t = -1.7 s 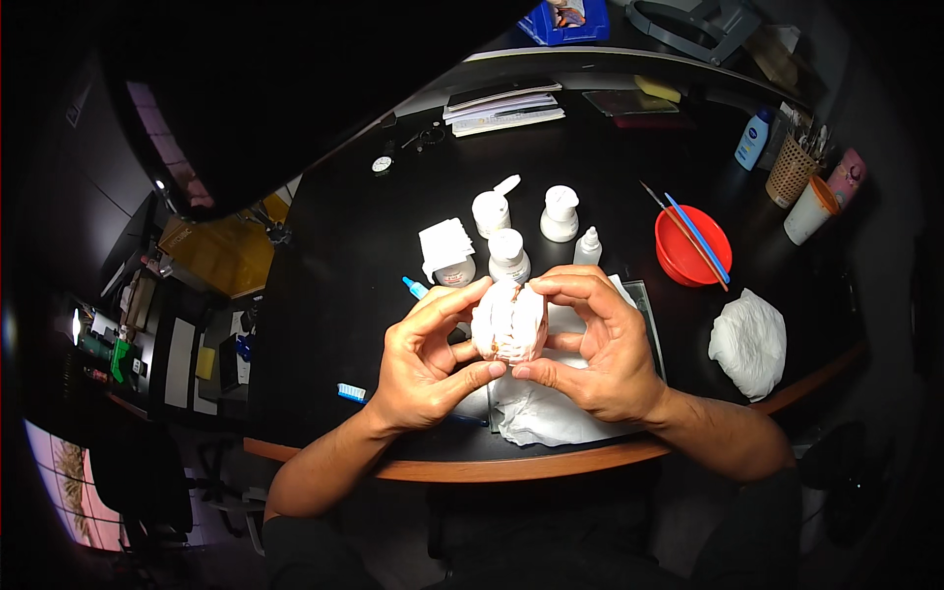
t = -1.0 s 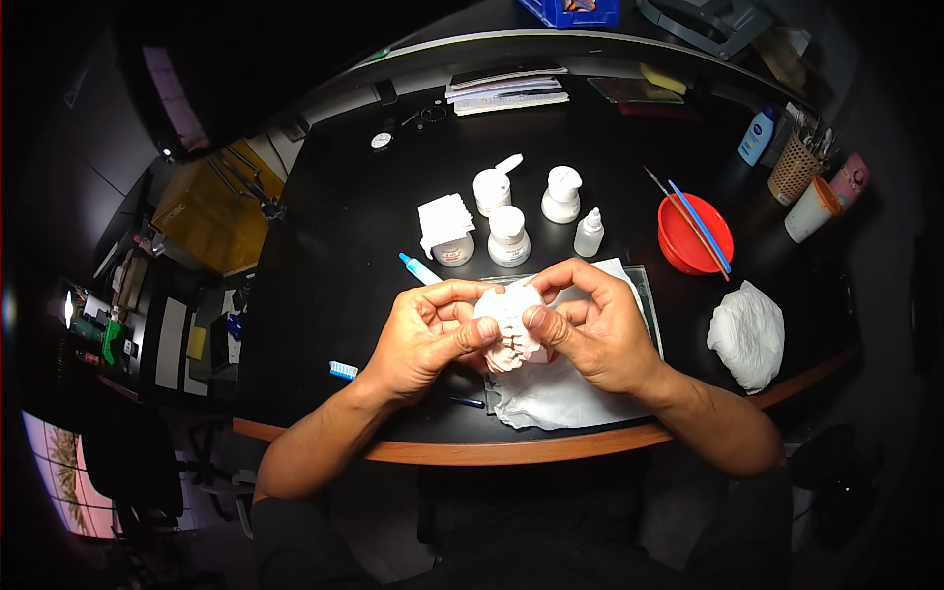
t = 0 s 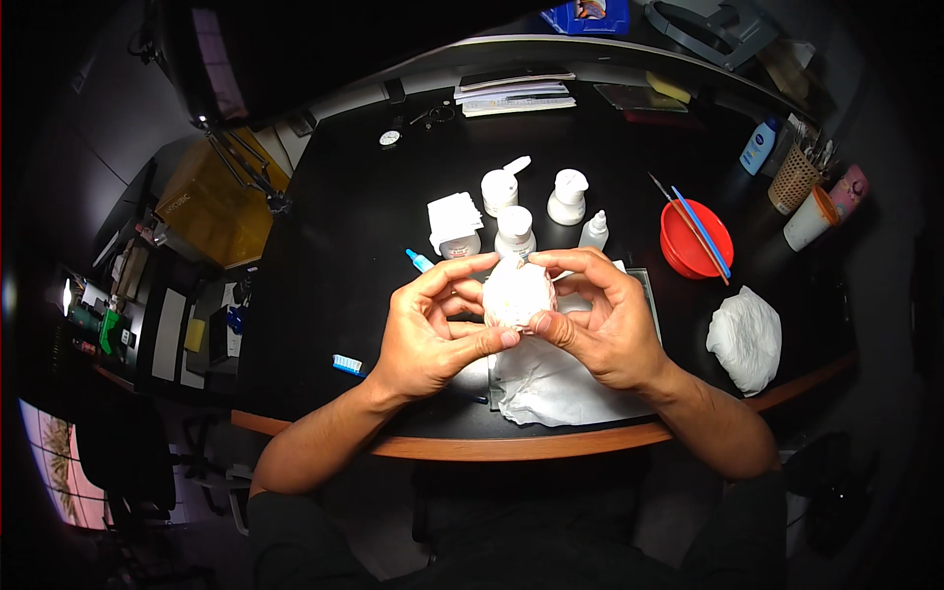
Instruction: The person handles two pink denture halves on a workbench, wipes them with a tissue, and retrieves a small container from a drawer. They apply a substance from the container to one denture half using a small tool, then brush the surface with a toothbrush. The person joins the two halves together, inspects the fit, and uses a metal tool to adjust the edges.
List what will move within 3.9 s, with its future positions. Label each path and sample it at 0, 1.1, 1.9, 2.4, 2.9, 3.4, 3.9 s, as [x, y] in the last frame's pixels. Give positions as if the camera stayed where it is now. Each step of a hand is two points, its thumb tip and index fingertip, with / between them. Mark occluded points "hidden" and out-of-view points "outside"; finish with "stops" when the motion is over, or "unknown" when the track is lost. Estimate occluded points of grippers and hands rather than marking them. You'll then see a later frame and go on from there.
pink dental cast with solid base: [500, 296] [500, 323] [494, 303] [495, 305] [499, 316] [505, 321] [506, 321]
pink horseshoe-shaped dental cast: [534, 294] [533, 318] [531, 301] [533, 303] [532, 313] stops
left hand: [512, 333]/[500, 262] [503, 333]/[500, 283] [513, 349]/[493, 256] [513, 355]/[496, 260] [510, 328]/[506, 279] [508, 323]/[513, 286] [513, 325]/[513, 284]
right hand: [528, 324]/[533, 266] [532, 324]/[537, 300] [529, 348]/[533, 264] [529, 358]/[532, 267] [533, 318]/[526, 288] [536, 305]/[538, 298] [535, 303]/[544, 290]

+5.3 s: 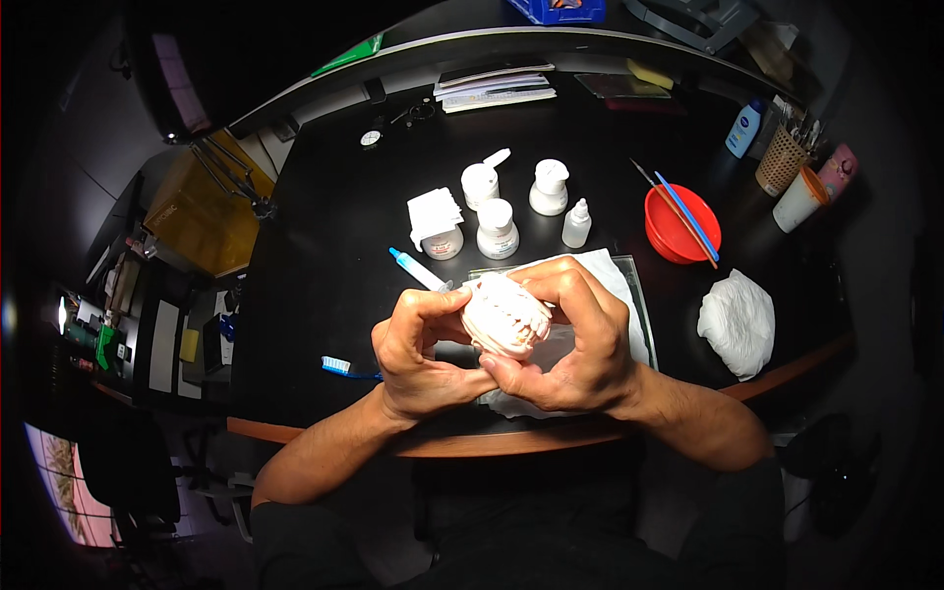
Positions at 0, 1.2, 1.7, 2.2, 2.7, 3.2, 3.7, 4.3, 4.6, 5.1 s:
pink dental cast with solid base: [494, 324] [485, 329] [507, 334] [505, 339] [506, 342] [512, 345] [515, 347] [512, 338] stops
pink horseshoe-shaped dental cast: [521, 304] [497, 294] [509, 299] [508, 304] [508, 310] [505, 316] [507, 317] [507, 305] stops
left hand: [527, 367]/[467, 290] [489, 361]/[475, 272] [492, 369]/[488, 276] [490, 370]/[488, 280] [490, 371]/[488, 287] [496, 367]/[489, 289] [501, 375]/[492, 291] [494, 364]/[484, 288] stops
right hand: [491, 355]/[518, 291] [497, 364]/[498, 279] [514, 357]/[513, 283] [513, 361]/[509, 289] [514, 361]/[505, 290] [524, 353]/[505, 291] [522, 360]/[502, 292] [527, 354]/[512, 252] [527, 351]/[515, 249] [526, 351]/[514, 259]

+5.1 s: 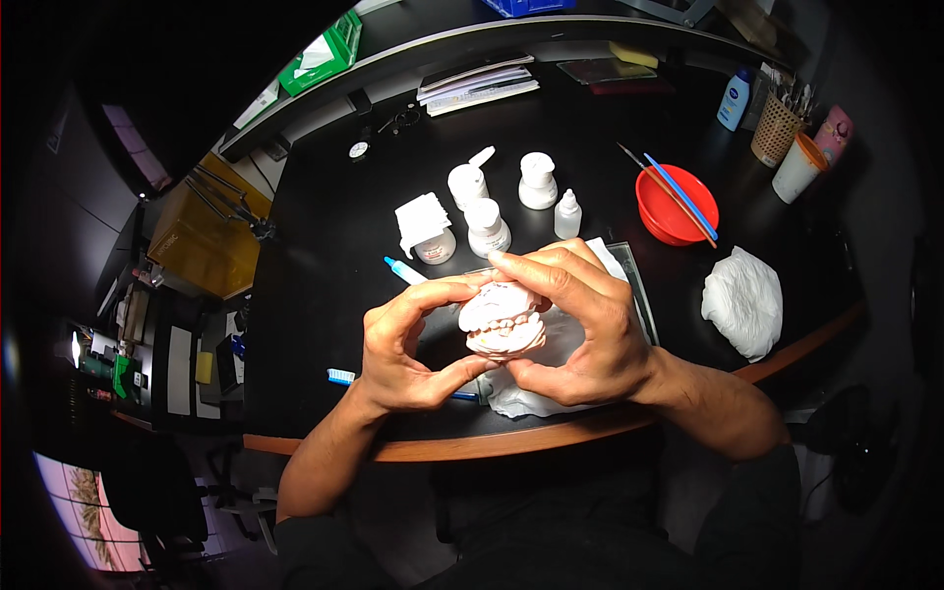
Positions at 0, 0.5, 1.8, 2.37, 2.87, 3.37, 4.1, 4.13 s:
pink dental cast with solid base: [506, 338] [499, 341] [483, 330] [478, 348] [474, 345] [473, 343] [472, 352] [473, 353]
pink horseshoe-shaped dental cast: [499, 305] [492, 311] [484, 294] [469, 311] [467, 308] [468, 307] [472, 318] [473, 319]
left hand: [492, 364]/[476, 291] [494, 361]/[476, 292] [493, 359]/[467, 270] [495, 358]/[459, 292] [492, 360]/[461, 292] [492, 361]/[463, 289] [490, 362]/[476, 300] [491, 362]/[476, 299]
right hand: [521, 349]/[497, 259] [517, 353]/[505, 288] [500, 364]/[493, 283] [511, 362]/[480, 285] [501, 369]/[482, 281] [503, 361]/[482, 279] [503, 366]/[480, 292] [506, 367]/[479, 291]

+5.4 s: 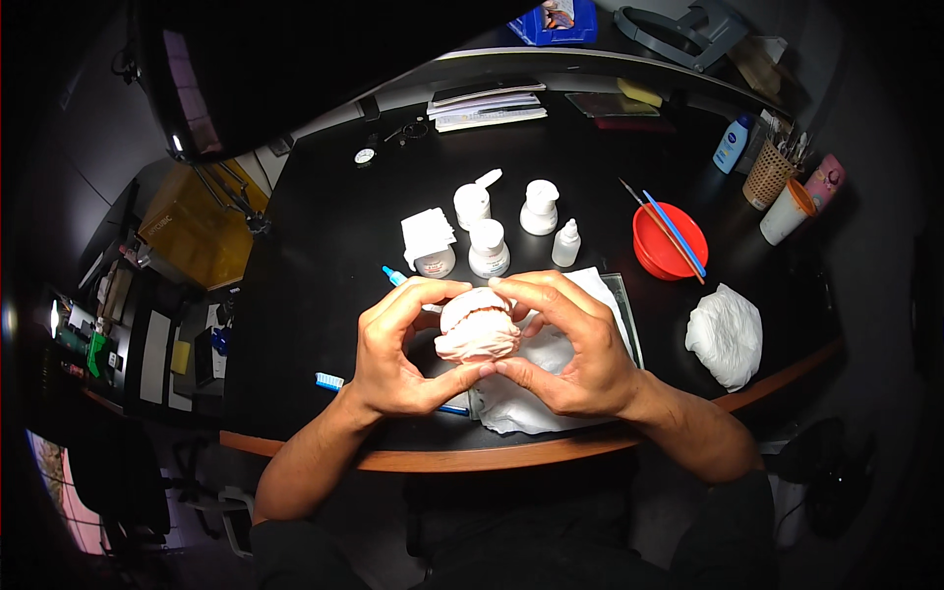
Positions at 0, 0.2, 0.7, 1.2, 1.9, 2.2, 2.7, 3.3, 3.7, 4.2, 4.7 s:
pink dental cast with solid base: [478, 339] [479, 338] [480, 337] [469, 327] [388, 310] [369, 309] [372, 305] [367, 313] stops
pink horseshoe-shaped dental cast: [476, 304] [477, 304] [494, 307] [535, 283] [537, 281] [584, 255] [667, 325] [667, 403] [653, 372] [637, 333] [627, 308]
flat white tissue sheet: [544, 351] [544, 351] [544, 351] [544, 351] [544, 351] [544, 351] [544, 351] [550, 346] [537, 319] [523, 293] [515, 274]
glass slab: [627, 311] [627, 311] [627, 311] [627, 311] [627, 311] [627, 311] [627, 311] [555, 345] [542, 319] [529, 294] [521, 275]
white jar with closed lid: [488, 248] [488, 248] [488, 248] [488, 248] [488, 248] [488, 248] [488, 248] [488, 248] [488, 248] [474, 214] [470, 199]
white jar with open flip lid: [472, 204] [472, 204] [472, 204] [472, 204] [472, 204] [472, 204] [472, 204] [472, 204] [472, 204] [472, 204] [463, 175]
white jar with closed lid: [540, 208] [540, 208] [540, 208] [540, 208] [540, 208] [540, 208] [540, 208] [540, 208] [540, 208] [540, 208] [521, 192]
small dropper bottle: [566, 245] [566, 245] [566, 245] [566, 245] [566, 245] [566, 245] [566, 245] [566, 245] [559, 233] [552, 211] [550, 195]
left hand: [490, 367]/[472, 289] [494, 362]/[475, 278] [493, 351]/[480, 275] [481, 340]/[477, 284] [386, 304]/[401, 285] [363, 303]/[367, 283] [358, 296]/[363, 277] [489, 427]/[504, 413] [479, 394]/[496, 381] [475, 357]/[487, 346] [469, 334]/[481, 322]
right hand: [505, 366]/[493, 292] [503, 359]/[492, 303] [511, 335]/[508, 281] [555, 283]/[515, 271] [566, 277]/[519, 301] [595, 265]/[549, 262] [616, 342]/[636, 324] [622, 400]/[646, 387] [612, 375]/[633, 359] [598, 341]/[619, 327] [591, 320]/[612, 302]

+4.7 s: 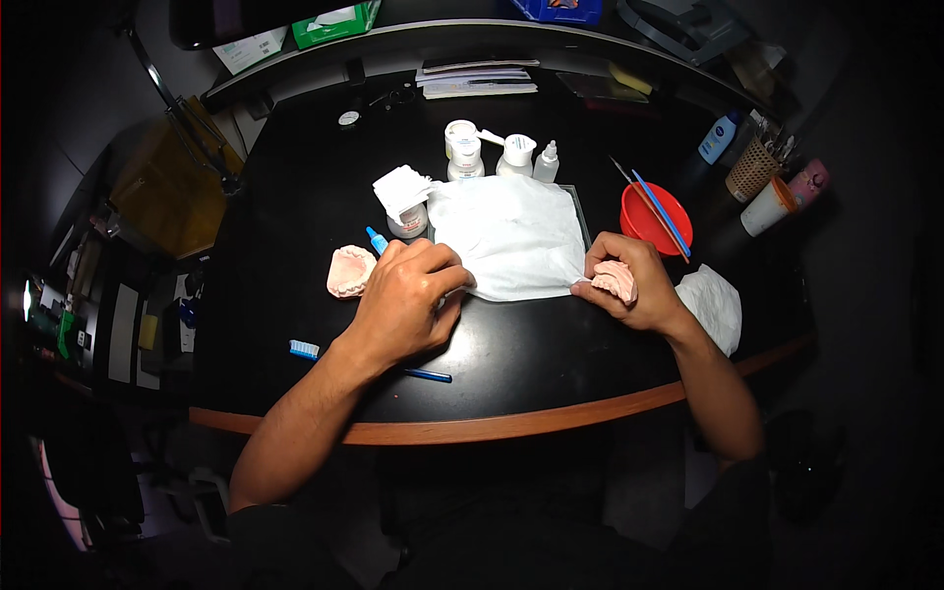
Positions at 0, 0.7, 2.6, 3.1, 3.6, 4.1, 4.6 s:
pink horseshoe-shaped dental cast: [614, 282] [515, 340] [519, 307] [526, 297] [486, 298] [505, 309] [502, 303]
jar topped with white gauze: [404, 202] [407, 193] [403, 160] stops
left hand: [452, 300]/[466, 288] [411, 230]/[392, 199] outside/[160, 575] [491, 328]/[503, 274] [463, 320]/[462, 285] [479, 331]/[482, 296] [476, 324]/[480, 289]
right hand: [576, 292]/[599, 275] [468, 354]/[501, 327] [480, 307]/[492, 289] [501, 291]/[508, 266] [629, 302]/[623, 277] [755, 251]/[770, 235] [771, 264]/[779, 251]

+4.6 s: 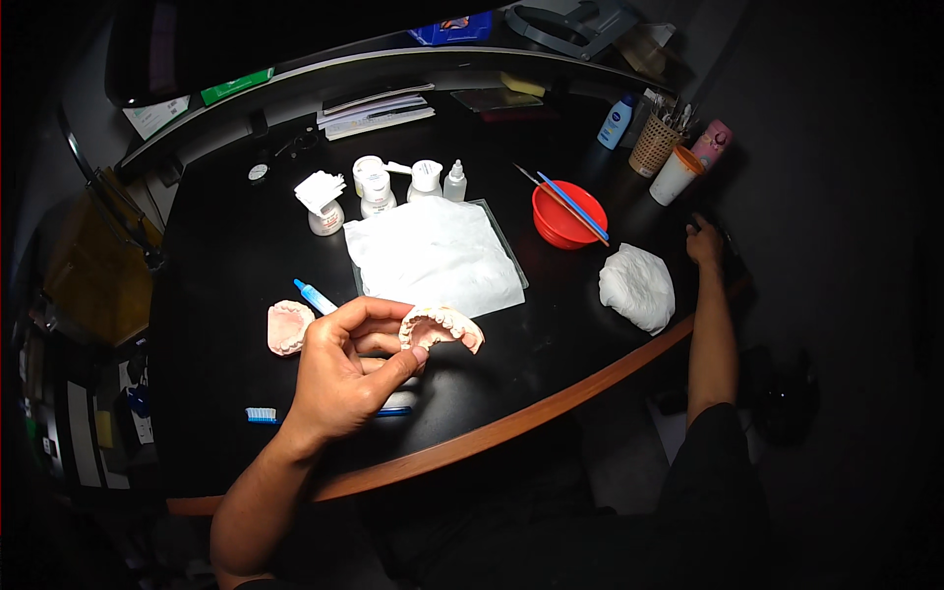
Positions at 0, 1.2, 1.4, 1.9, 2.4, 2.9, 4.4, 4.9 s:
pink horseshoe-shaped dental cast: [440, 326] [420, 306] [395, 297] [285, 222] [274, 256] [376, 339] [332, 265] [346, 258]
left hand: [420, 352]/[415, 318] [404, 334]/[397, 296] [387, 322]/[380, 271] [279, 252]/[274, 211] [264, 257]/[270, 233] [355, 336]/[365, 315] [323, 268]/[324, 255] [329, 264]/[327, 251]
right hand: [688, 226]/[692, 212] [696, 225]/[710, 210] [696, 193]/[693, 185] [451, 364]/[430, 358] [440, 352]/[422, 345] [701, 117]/[696, 114] [532, 269]/[530, 266] [511, 308]/[506, 285]

